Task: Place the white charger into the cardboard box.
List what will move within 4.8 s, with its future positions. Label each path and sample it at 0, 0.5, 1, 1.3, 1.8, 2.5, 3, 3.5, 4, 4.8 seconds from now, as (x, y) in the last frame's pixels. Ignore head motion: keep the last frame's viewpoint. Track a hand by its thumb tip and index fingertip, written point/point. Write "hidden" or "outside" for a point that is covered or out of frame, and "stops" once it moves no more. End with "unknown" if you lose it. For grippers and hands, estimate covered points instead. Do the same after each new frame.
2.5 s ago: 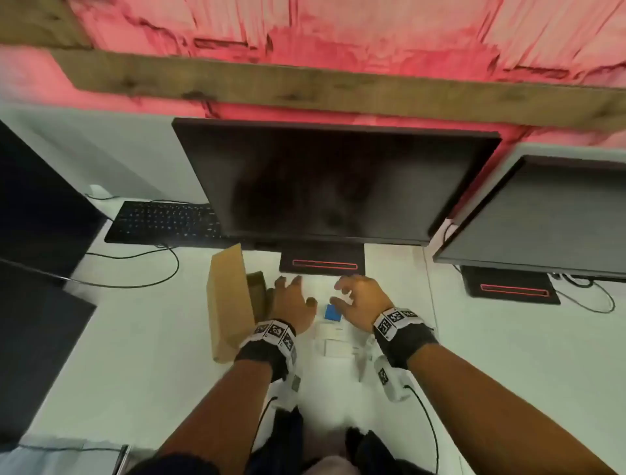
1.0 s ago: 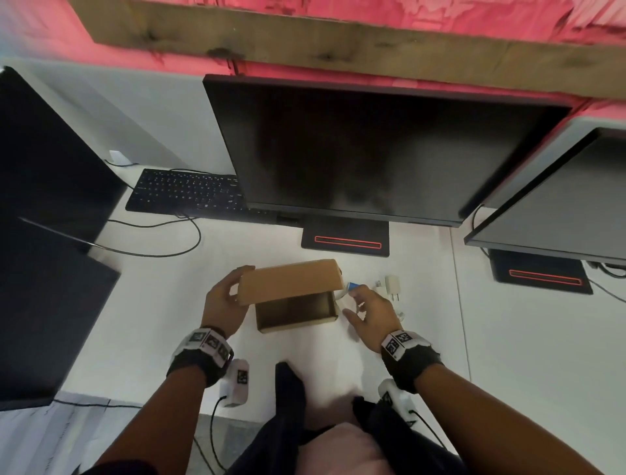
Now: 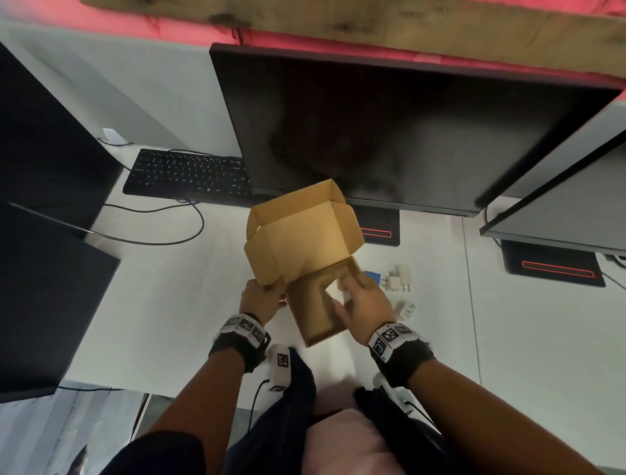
brown cardboard box: (309, 266) (323, 264) (322, 267) (322, 272) stops
white charger: (335, 290) (307, 296) (307, 296) (305, 304) stops
white charger with black lettering: (405, 309) (405, 309) (410, 308) (413, 308) (370, 293) (321, 297) stops
long white charger: hidden (411, 346) (411, 346) (411, 346) (411, 346) (411, 346) (411, 346) (411, 340) (420, 334) (345, 295)
left hand: (288, 279)/(282, 286) (305, 283)/(297, 288) (305, 300)/(299, 306) (304, 306)/(294, 306) (303, 306)/(296, 304) (316, 299)/(304, 299) (317, 299)/(295, 303) (315, 299)/(293, 304) (315, 299)/(293, 304) (317, 300)/(297, 298)
right hand: (334, 300)/(341, 291) (316, 307)/(311, 297) (389, 285)/(385, 288) (396, 309)/(402, 297) (368, 311)/(370, 291) (330, 313)/(322, 299) (401, 318)/(404, 307) (390, 357)/(389, 321) (404, 350)/(400, 332) (344, 304)/(342, 294)

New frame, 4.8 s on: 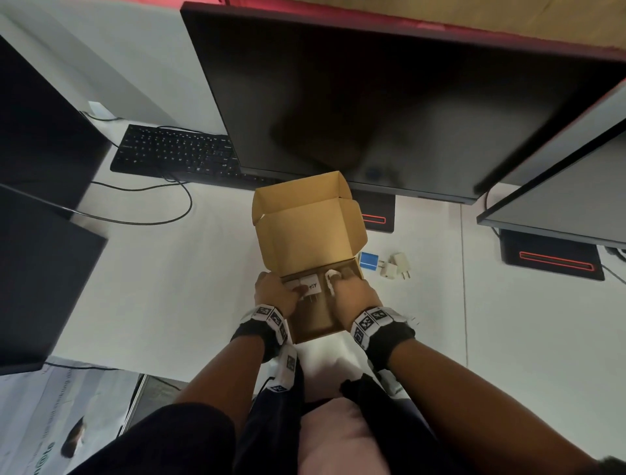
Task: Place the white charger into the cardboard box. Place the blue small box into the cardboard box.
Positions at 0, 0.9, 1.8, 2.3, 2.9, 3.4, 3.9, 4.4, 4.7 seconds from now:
white charger: (389, 335) (389, 335) (366, 275) (352, 272) (341, 269) stops
small blue box-shaped charger: (369, 261) (369, 261) (369, 261) (369, 261) (369, 261) (364, 267) (356, 275) (327, 287) (325, 285)
left hand: (307, 285)/(287, 283) (308, 283)/(290, 280) (306, 285)/(290, 282) (308, 283)/(289, 278) (307, 281)/(287, 276) (290, 295)/(283, 297) (292, 293)/(285, 291) stops
right hand: (333, 291)/(331, 280) (376, 285)/(369, 276) (356, 282)/(364, 268) (339, 282)/(340, 271) (340, 283)/(340, 279) (366, 271)/(361, 265) (354, 286)/(359, 277) (329, 301)/(329, 277) (322, 296)/(323, 276)

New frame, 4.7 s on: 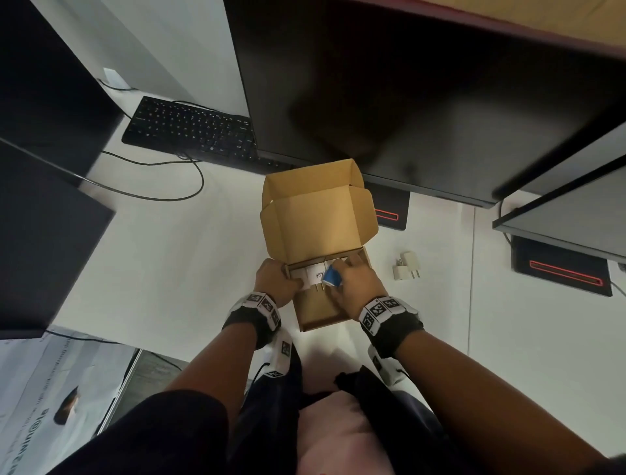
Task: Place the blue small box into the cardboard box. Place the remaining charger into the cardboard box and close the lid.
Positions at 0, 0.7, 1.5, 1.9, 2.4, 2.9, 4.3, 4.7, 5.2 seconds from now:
small blue box-shaped charger: (333, 277) (306, 308) stops
small white cube charger: (401, 272) (401, 272) (397, 272) (400, 271) (334, 296) (323, 298) stops
rounded white charger: (410, 261) (410, 261) (410, 261) (410, 261) (410, 261) (410, 261) (406, 273) (401, 266) (343, 298)
right hand: (329, 288)/(331, 268) (316, 315)/(310, 305) (393, 281)/(395, 267) (398, 280)/(399, 266) (327, 307)/(329, 289) (321, 303)/(327, 289) (401, 281)/(410, 272) (392, 267)/(406, 244) (340, 305)/(352, 307)

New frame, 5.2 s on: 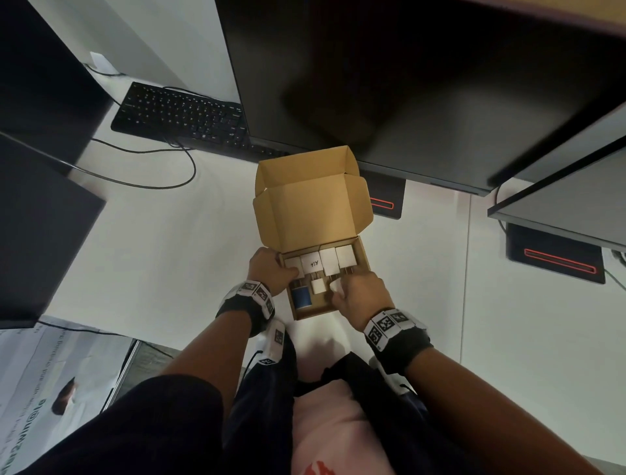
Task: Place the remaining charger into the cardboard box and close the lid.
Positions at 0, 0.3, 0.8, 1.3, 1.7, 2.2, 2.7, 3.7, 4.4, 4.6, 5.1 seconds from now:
brown cardboard box: (316, 237) (316, 237) (316, 237) (316, 237) (317, 237) (329, 261) (332, 291) (332, 294) (328, 279) (342, 264) (389, 241)
left hand: (295, 269)/(284, 271) (294, 270)/(284, 272) (295, 271)/(284, 273) (298, 269)/(286, 271) (281, 228)/(272, 223) (244, 227)/(274, 247) (293, 294)/(291, 270) (299, 323)/(289, 307) (303, 318)/(303, 262) (310, 300)/(316, 257) (349, 261)/(358, 236)
right hand: (334, 293)/(346, 295) (330, 292)/(344, 300) (331, 291)/(339, 296) (327, 283)/(341, 290) (362, 206)/(373, 197) (404, 200)/(371, 225) (364, 286)/(371, 269) (368, 308)/(371, 309) (366, 306)/(361, 278) (376, 294)/(369, 274) (411, 277)/(409, 255)

